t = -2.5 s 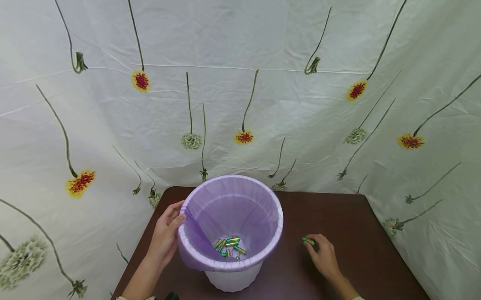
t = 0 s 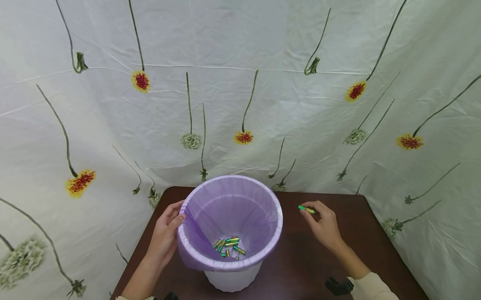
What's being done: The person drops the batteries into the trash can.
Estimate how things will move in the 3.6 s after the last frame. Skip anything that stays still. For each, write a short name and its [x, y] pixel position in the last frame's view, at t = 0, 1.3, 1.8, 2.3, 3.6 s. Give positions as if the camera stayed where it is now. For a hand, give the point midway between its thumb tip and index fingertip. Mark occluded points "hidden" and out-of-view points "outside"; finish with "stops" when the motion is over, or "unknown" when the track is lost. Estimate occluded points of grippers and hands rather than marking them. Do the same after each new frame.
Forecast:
green and gold battery: [307, 209] [286, 197] [273, 191] [256, 189] hidden
right hand: [291, 208] [271, 197] [257, 193] [239, 191] [227, 184]

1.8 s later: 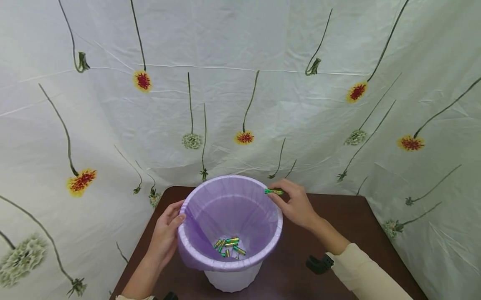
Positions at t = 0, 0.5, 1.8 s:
green and gold battery: [274, 192] [256, 189] hidden
right hand: [257, 193] [240, 191] [228, 184]

